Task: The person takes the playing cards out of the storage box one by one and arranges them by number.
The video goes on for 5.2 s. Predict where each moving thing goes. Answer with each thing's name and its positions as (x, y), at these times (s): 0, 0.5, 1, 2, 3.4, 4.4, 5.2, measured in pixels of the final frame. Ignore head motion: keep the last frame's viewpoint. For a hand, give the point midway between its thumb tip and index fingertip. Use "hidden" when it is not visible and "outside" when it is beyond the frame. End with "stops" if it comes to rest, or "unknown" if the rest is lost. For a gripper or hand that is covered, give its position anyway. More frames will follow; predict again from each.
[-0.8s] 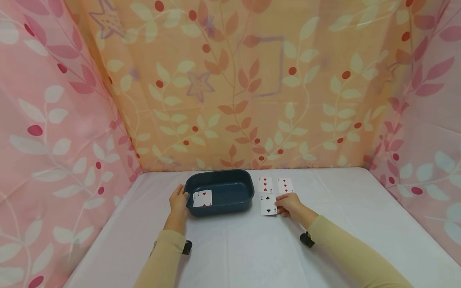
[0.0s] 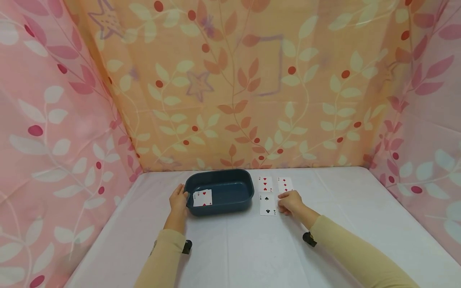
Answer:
two of hearts playing card: (204, 198) (204, 198) (204, 198) (204, 198) (209, 196) (223, 189) (243, 189)
right hand: (278, 202) (262, 187) (240, 184) (209, 196) (212, 196) (228, 182) (248, 185)

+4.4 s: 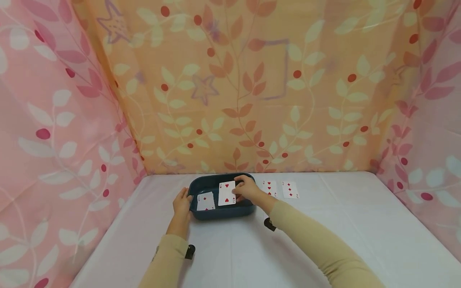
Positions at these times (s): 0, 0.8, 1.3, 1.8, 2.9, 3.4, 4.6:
two of hearts playing card: (227, 193) (247, 193) (258, 196) (273, 198) (295, 208) (298, 211) (297, 211)
right hand: (232, 186) (253, 189) (265, 192) (279, 195) (302, 206) (305, 210) (308, 210)

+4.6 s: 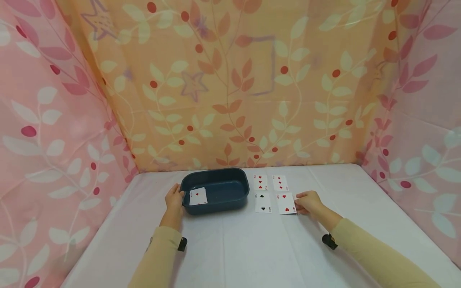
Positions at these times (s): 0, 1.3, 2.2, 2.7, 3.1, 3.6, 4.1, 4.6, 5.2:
two of diamonds playing card: (198, 196) (198, 196) (198, 196) (198, 196) (198, 197) (201, 196) (209, 187) (225, 177) (244, 175)
right hand: (297, 202) (254, 182) (201, 194) (200, 194) (199, 197) (201, 198) (213, 185) (230, 174) (250, 177)

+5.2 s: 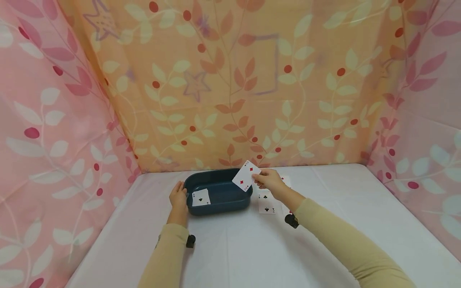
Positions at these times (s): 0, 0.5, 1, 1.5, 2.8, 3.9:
two of diamonds playing card: (246, 175) (265, 181) (284, 186) (303, 193) (316, 203) (316, 205)
right hand: (253, 178) (271, 182) (290, 183) (311, 189) (323, 199) (321, 192)

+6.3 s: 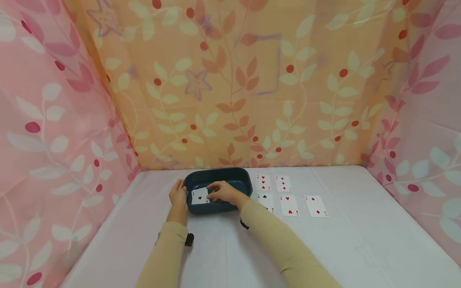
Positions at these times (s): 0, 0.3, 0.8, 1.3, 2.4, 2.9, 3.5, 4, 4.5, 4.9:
ace of clubs playing card: (200, 196) (200, 196) (199, 198) (200, 199) (214, 185) (233, 186) (245, 192) (255, 197) (263, 206) (269, 215)
right hand: (205, 194) (202, 196) (202, 198) (204, 199) (219, 179) (238, 179) (249, 184) (259, 189) (268, 198) (273, 208)

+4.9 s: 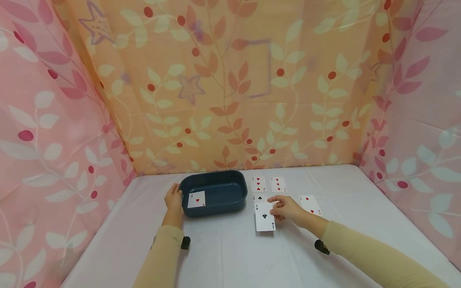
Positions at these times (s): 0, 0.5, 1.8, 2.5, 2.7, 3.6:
ace of clubs playing card: (264, 216) (267, 229) (265, 230) (265, 230) (265, 230) hidden
right hand: (268, 209) (268, 221) (266, 214) (239, 190) (232, 187) (202, 198)

